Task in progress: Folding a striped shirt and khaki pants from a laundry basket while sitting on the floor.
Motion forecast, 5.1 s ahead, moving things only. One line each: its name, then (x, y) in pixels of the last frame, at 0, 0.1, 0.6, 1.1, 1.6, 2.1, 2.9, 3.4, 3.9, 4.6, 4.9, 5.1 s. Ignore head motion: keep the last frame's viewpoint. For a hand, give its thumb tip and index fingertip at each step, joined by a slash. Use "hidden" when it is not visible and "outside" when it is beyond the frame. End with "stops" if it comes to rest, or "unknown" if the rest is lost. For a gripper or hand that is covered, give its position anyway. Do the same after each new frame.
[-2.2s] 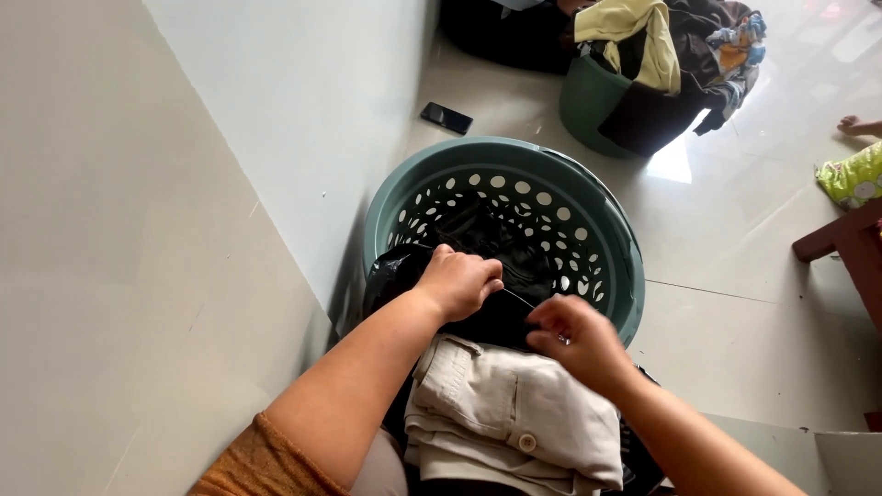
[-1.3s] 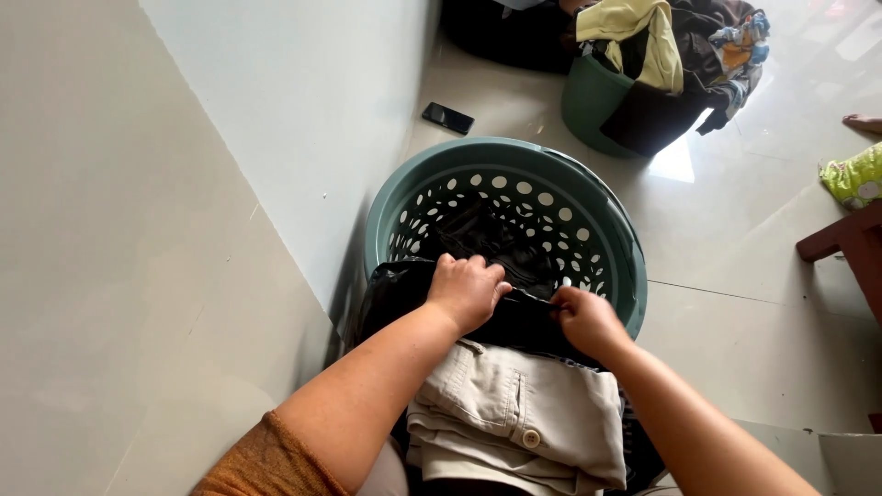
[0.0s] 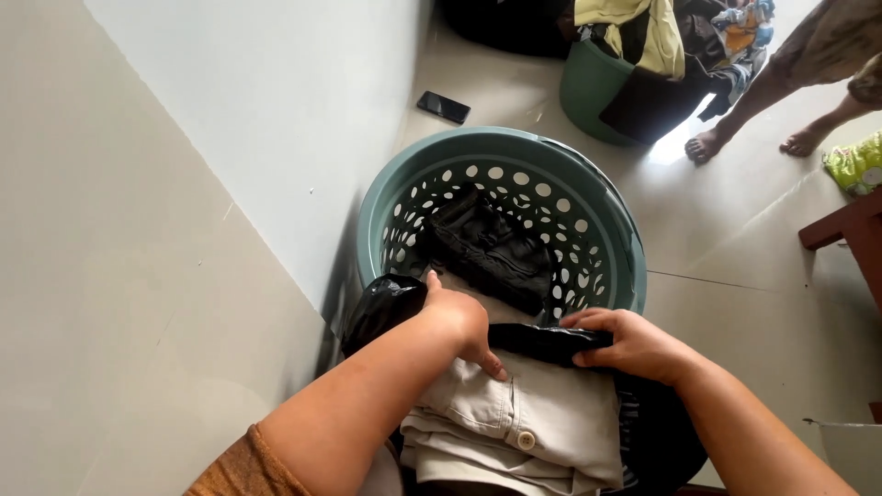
black plastic bag: (535, 342) (535, 342) (512, 377) (515, 337) (542, 327) (526, 338) (516, 319) (516, 310) (514, 294) (517, 316) stops
dark olive drawstring shorts: (487, 248) (487, 248) (487, 248) (487, 248) (487, 248) (487, 248) (490, 245) (488, 241) (487, 241) (486, 231) (514, 205) (548, 170)
left hand: (509, 377)/(463, 339) (509, 378)/(465, 346) (534, 354)/(493, 308) (503, 260)/(482, 257) (467, 268)/(473, 251) (541, 340)/(513, 325) (536, 357)/(503, 345) (534, 355)/(502, 345) (534, 352)/(495, 345) (508, 314)/(484, 286) (507, 301)/(482, 287) (518, 251)/(487, 259)
right hand: (574, 364)/(565, 347) (592, 357)/(579, 347) (536, 417)/(555, 410) (558, 267)/(555, 267) (449, 373)/(426, 332) (534, 212)/(531, 207) (524, 286)/(527, 293) (516, 310)/(512, 264) (521, 291)/(535, 252) (535, 256)/(536, 244) (578, 208)/(575, 187) (632, 181)/(648, 147)

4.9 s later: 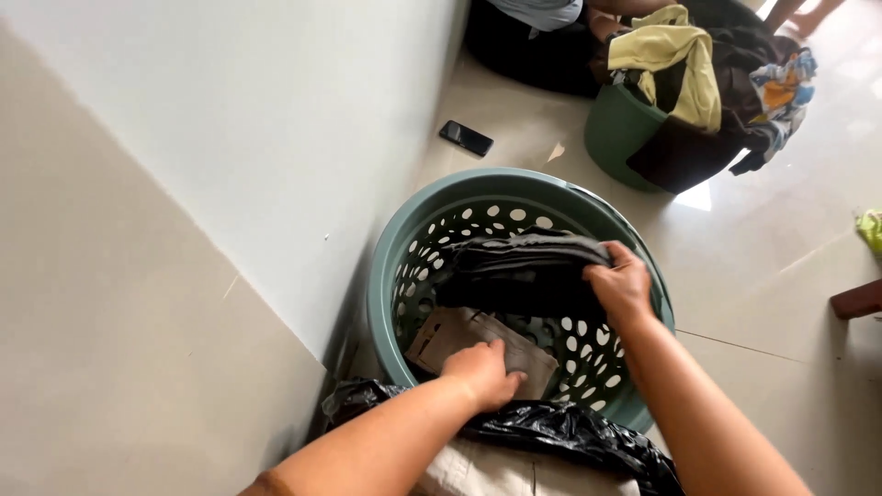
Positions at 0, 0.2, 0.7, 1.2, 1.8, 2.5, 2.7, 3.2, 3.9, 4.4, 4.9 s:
dark olive drawstring shorts: (524, 273) (560, 252) (470, 227) (538, 270) (512, 269) (517, 298) (513, 308) (489, 295) (501, 323) (503, 307) (588, 308)
left hand: (519, 375)/(492, 357) (529, 328)/(496, 328) (457, 248)/(451, 241) (504, 326)/(477, 273) (474, 297)/(460, 268) (457, 287)/(454, 277) (448, 286)/(448, 276) (432, 276)/(442, 269) (480, 320)/(470, 291) (485, 315)/(469, 286) (492, 367)/(471, 363)
right hand: (591, 274)/(587, 252) (649, 259)/(665, 226) (571, 362)/(576, 302) (537, 296)/(569, 262) (563, 308)/(578, 270) (604, 284)/(606, 252) (601, 270)/(607, 240) (561, 298)/(565, 267) (558, 348)/(544, 312) (572, 301)/(569, 286) (702, 253)/(701, 246)

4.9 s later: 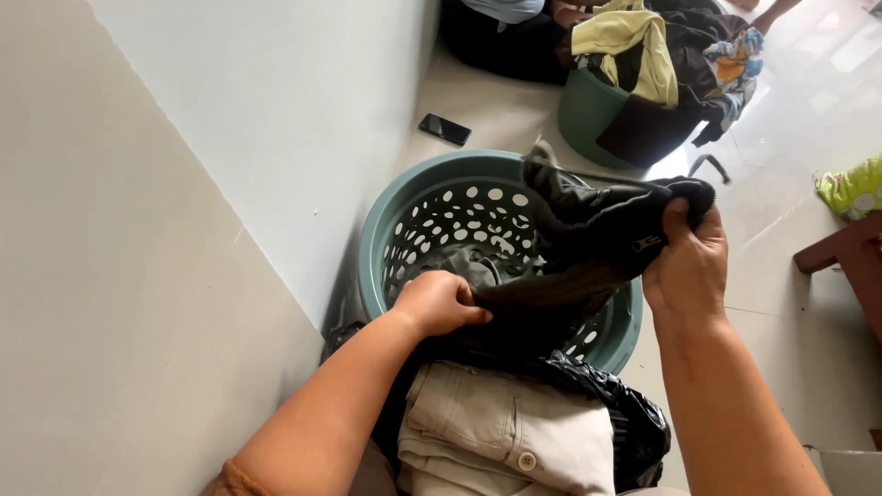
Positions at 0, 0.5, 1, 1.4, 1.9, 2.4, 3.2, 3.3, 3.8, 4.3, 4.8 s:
dark olive drawstring shorts: (572, 255) (506, 264) (479, 266) (489, 274) (505, 281) (475, 259) (477, 244) (479, 245) (505, 256) (494, 251) (488, 254)
left hand: (482, 320)/(462, 317) (462, 222)/(459, 225) (496, 241)/(473, 225) (473, 268)/(479, 230) (493, 299)/(494, 265) (465, 260)/(454, 230) (490, 252)/(483, 261) (495, 277)/(489, 276) (517, 293)/(520, 278) (505, 269)/(496, 246) (499, 254)/(495, 237)
right hand: (676, 201)/(676, 194) (555, 224)/(552, 223) (526, 254)/(513, 240) (520, 254)/(510, 239) (521, 260)/(528, 248) (503, 286)/(510, 255) (526, 244)/(540, 244) (536, 235)/(546, 241) (534, 252)/(543, 237) (537, 257)/(555, 239) (519, 293)/(526, 278)

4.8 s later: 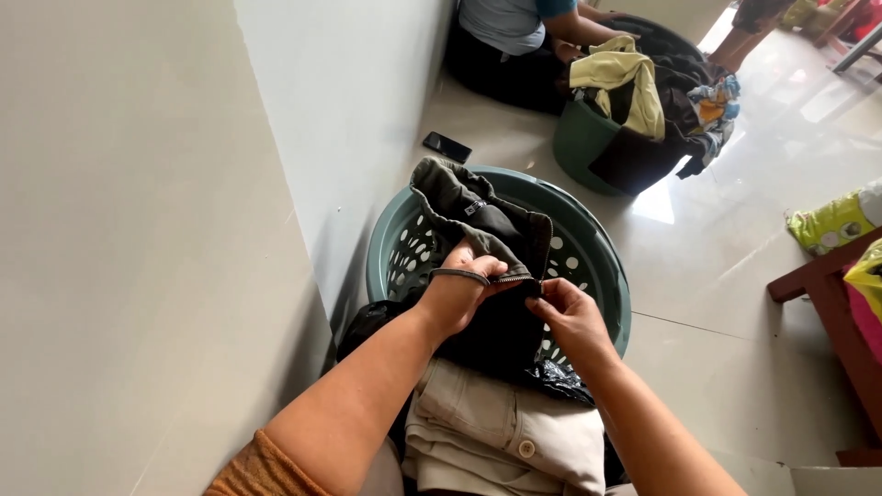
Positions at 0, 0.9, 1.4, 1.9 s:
dark olive drawstring shorts: (499, 265) (470, 306) (494, 323) (476, 311)
left hand: (512, 264)/(507, 248) (509, 298)/(540, 248) (513, 282)/(511, 274) (529, 261)/(526, 257)
right hand: (525, 303)/(532, 290) (530, 305)/(533, 296) (525, 297)/(531, 305) (518, 288)/(548, 266)

